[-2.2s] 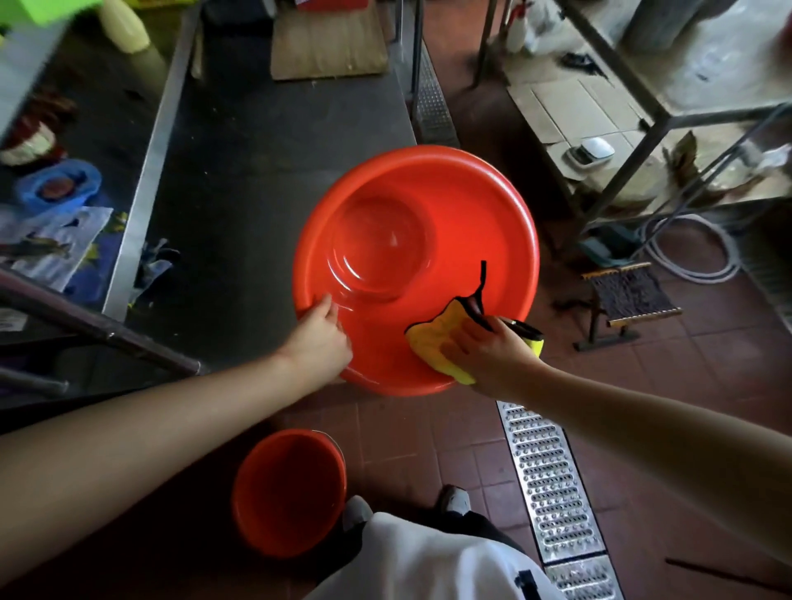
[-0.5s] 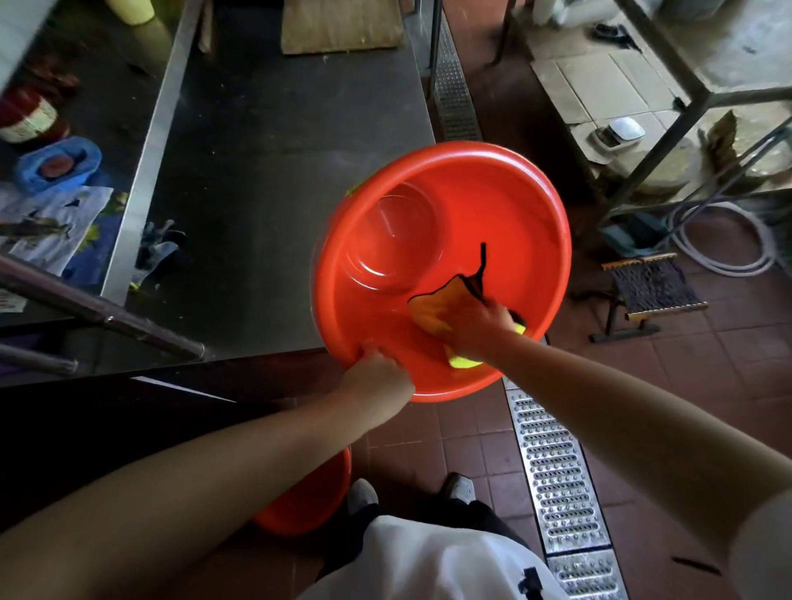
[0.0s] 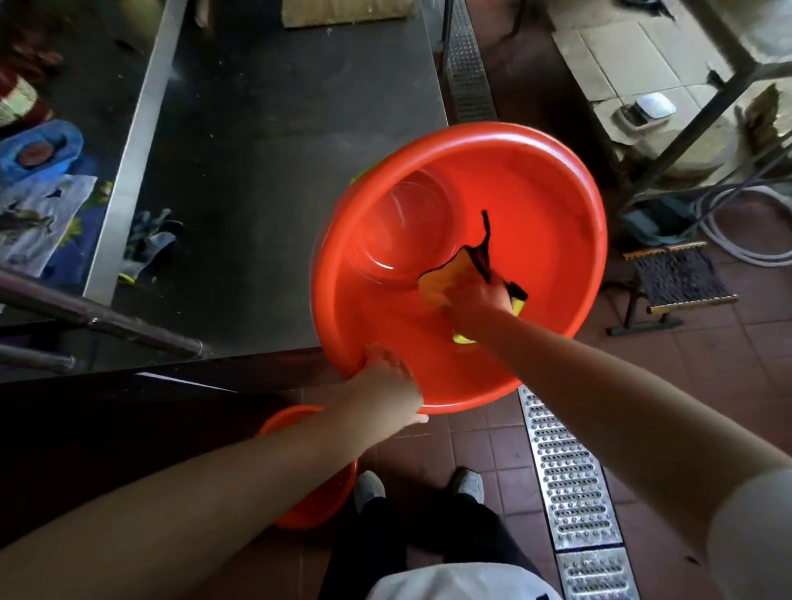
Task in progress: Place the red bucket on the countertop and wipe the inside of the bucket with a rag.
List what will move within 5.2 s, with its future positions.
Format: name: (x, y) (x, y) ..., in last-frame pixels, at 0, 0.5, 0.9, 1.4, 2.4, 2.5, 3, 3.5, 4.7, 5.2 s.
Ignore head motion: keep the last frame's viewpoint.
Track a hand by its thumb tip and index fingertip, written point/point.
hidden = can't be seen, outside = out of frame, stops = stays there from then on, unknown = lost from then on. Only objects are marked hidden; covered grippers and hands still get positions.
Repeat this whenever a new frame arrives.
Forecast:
red plastic bucket: (455, 266) (474, 274) (467, 270) (458, 260) (445, 255) (441, 250) (435, 245) (444, 262) (473, 279) (484, 271)
yellow rag with black trim: (465, 287) (448, 285) (456, 340) (450, 318) (450, 349) (463, 342) (473, 332) (465, 339) (432, 318) (446, 301)
left hand: (419, 411)/(388, 366) (364, 420)/(360, 380) (407, 404)/(395, 377) (408, 403)/(395, 389) (387, 403)/(360, 372) (375, 392)/(350, 362) (415, 407)/(396, 334) (420, 413)/(382, 382) (390, 403)/(375, 366) (394, 407)/(371, 387)
right hand: (430, 297)/(437, 306) (430, 302)/(435, 288) (438, 376)/(431, 338) (430, 346)/(423, 310) (450, 418)/(426, 345) (473, 408)/(450, 352) (498, 372)/(473, 352) (450, 361)/(438, 330) (413, 338)/(406, 312) (434, 324)/(429, 307)

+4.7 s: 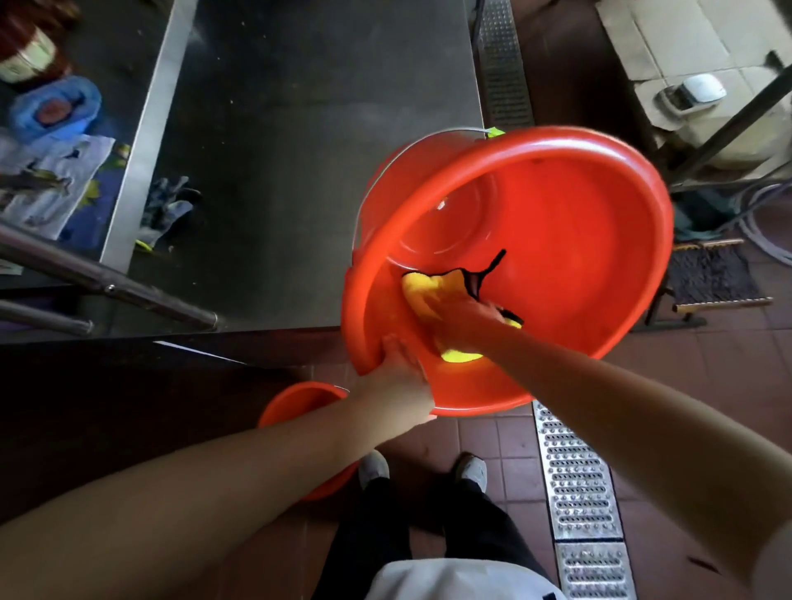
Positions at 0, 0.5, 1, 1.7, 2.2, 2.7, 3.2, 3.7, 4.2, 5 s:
red plastic bucket: (500, 266) (512, 258) (496, 287) (506, 265) (488, 251) (456, 237) (456, 227) (461, 254) (472, 258) (471, 257)
yellow rag with black trim: (452, 304) (467, 288) (500, 369) (465, 284) (484, 340) (489, 321) (480, 322) (492, 307) (480, 305) (462, 284)
left hand: (405, 389)/(392, 350) (409, 393)/(386, 372) (422, 409)/(415, 375) (431, 380)/(426, 342) (442, 407)/(411, 380) (369, 371)/(349, 332) (453, 385)/(412, 349) (433, 405)/(395, 347) (415, 407)/(382, 365) (389, 413)/(372, 367)
right hand: (431, 324)/(425, 296) (453, 311)/(448, 293) (471, 400)/(468, 363) (458, 312)/(448, 291) (448, 386)/(455, 349) (509, 373)/(479, 328) (489, 370)/(465, 331) (471, 331)/(465, 304) (457, 337)/(453, 305) (446, 305)/(443, 295)

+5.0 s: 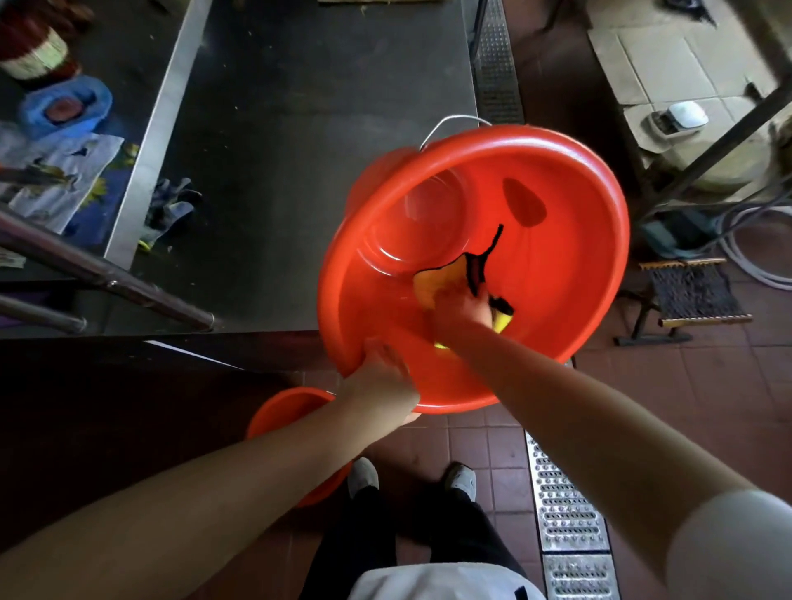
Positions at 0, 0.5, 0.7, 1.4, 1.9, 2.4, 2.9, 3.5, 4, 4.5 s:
red plastic bucket: (468, 265) (469, 266) (462, 271) (461, 266) (470, 268) (461, 259) (437, 241) (447, 263) (453, 273) (467, 270)
yellow rag with black trim: (458, 292) (440, 286) (453, 318) (451, 321) (438, 292) (451, 348) (467, 333) (465, 327) (467, 308) (439, 305)
left hand: (385, 416)/(369, 369) (398, 407)/(379, 355) (391, 423)/(370, 384) (402, 419)/(376, 392) (384, 420)/(364, 372) (391, 391)/(371, 358) (384, 387)/(381, 306) (417, 409)/(381, 369) (406, 393)/(390, 350) (389, 383)/(388, 348)
right hand: (442, 312)/(439, 302) (429, 314)/(429, 296) (436, 347)/(434, 318) (433, 350)/(428, 314) (421, 315)/(419, 294) (452, 421)/(433, 344) (490, 385)/(469, 356) (451, 351)/(442, 322) (457, 344)/(448, 306) (415, 328)/(414, 306)

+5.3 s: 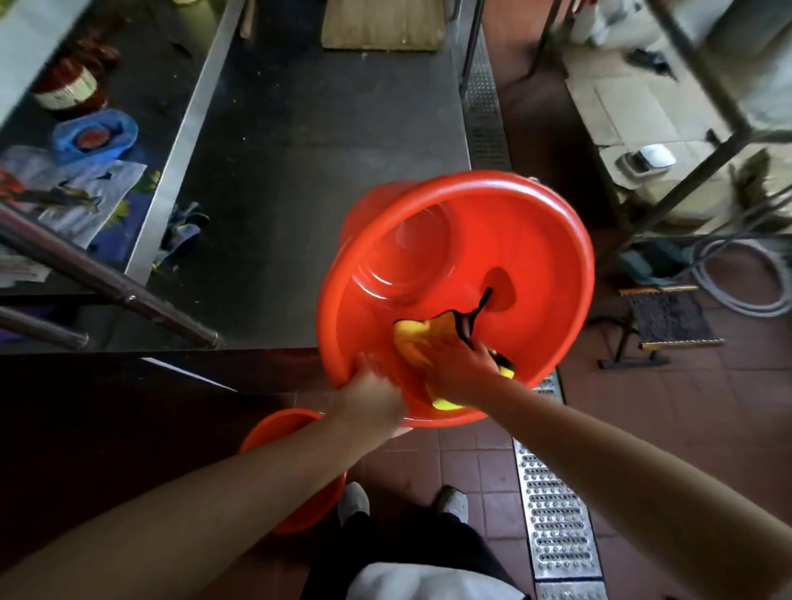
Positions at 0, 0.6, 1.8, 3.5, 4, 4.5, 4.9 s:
yellow rag with black trim: (443, 348) (443, 352) (448, 375) (439, 328) (420, 312) (450, 374) (425, 334)
left hand: (408, 418)/(383, 384) (408, 418)/(390, 382) (389, 420)/(363, 380) (402, 410)/(384, 364) (360, 422)/(354, 385) (383, 440)/(359, 402) (357, 426)/(356, 394)
right hand: (427, 376)/(416, 341) (428, 373)/(418, 341) (444, 448)/(424, 369) (425, 357)/(420, 337) (417, 332)/(412, 317) (437, 411)/(415, 363) (416, 356)/(408, 333)

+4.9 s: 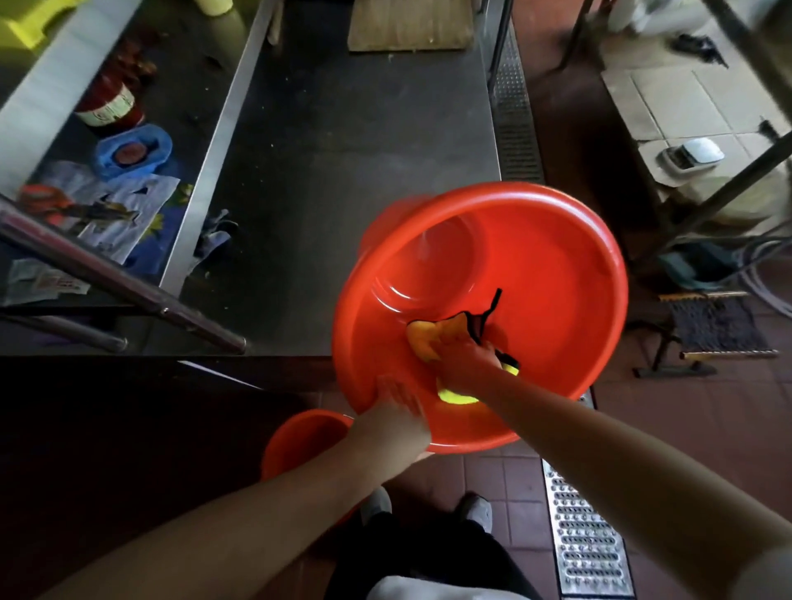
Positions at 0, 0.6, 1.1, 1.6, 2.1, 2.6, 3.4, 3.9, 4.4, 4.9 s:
red plastic bucket: (475, 313) (451, 274) (383, 218) (401, 224) stops
yellow rag with black trim: (453, 348) (418, 268) (383, 264) (383, 264) (392, 264) (400, 263) (398, 266) (416, 259) (417, 270) (411, 300)
left hand: (382, 443)/(381, 409) (436, 417)/(392, 404) (410, 306)/(405, 256) (346, 241)/(352, 204) (381, 321)/(378, 287) (346, 234)/(345, 199) (322, 214)/(329, 168) (320, 213)/(323, 179) stops
right hand: (443, 370)/(435, 344) (406, 293)/(407, 261) (423, 236)/(421, 212) (391, 255)/(391, 229) (405, 280)/(397, 250) (392, 275)/(374, 241) (364, 292)/(375, 264) (405, 283)/(404, 255) (408, 292)/(404, 271) (411, 314)/(407, 305)

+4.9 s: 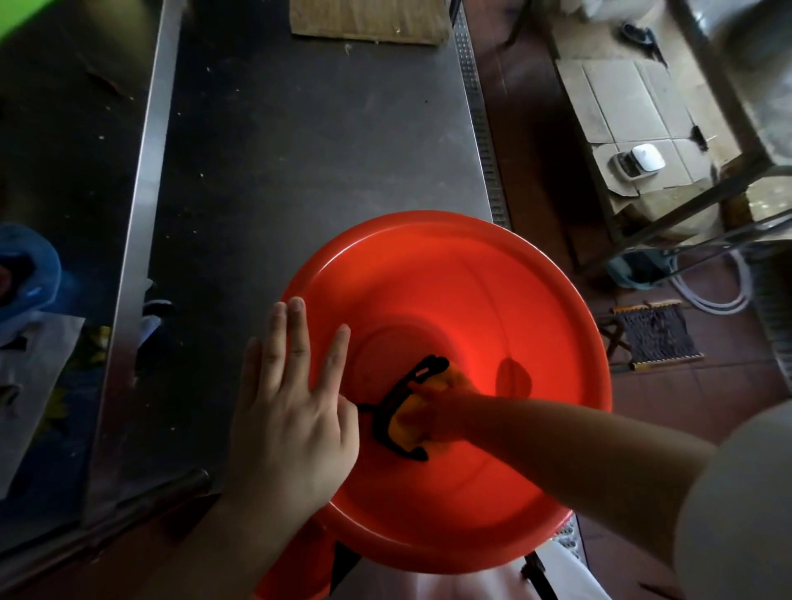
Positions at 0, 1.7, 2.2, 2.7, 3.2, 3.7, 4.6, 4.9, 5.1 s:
red plastic bucket: (442, 390) (442, 390) (442, 390) (442, 390) (432, 387) (484, 406) (447, 416) stops
yellow rag with black trim: (420, 407) hidden (418, 357) (494, 331) (757, 345) (675, 436) (594, 449) (587, 443) (589, 438)
left hand: (340, 399)/(335, 327) (338, 390)/(338, 334) (337, 386)/(344, 339) (515, 512)/(501, 454) (577, 490)/(576, 448) (581, 437)/(561, 386) (444, 484)/(426, 408) (365, 457)/(407, 409) (418, 435)/(392, 379)

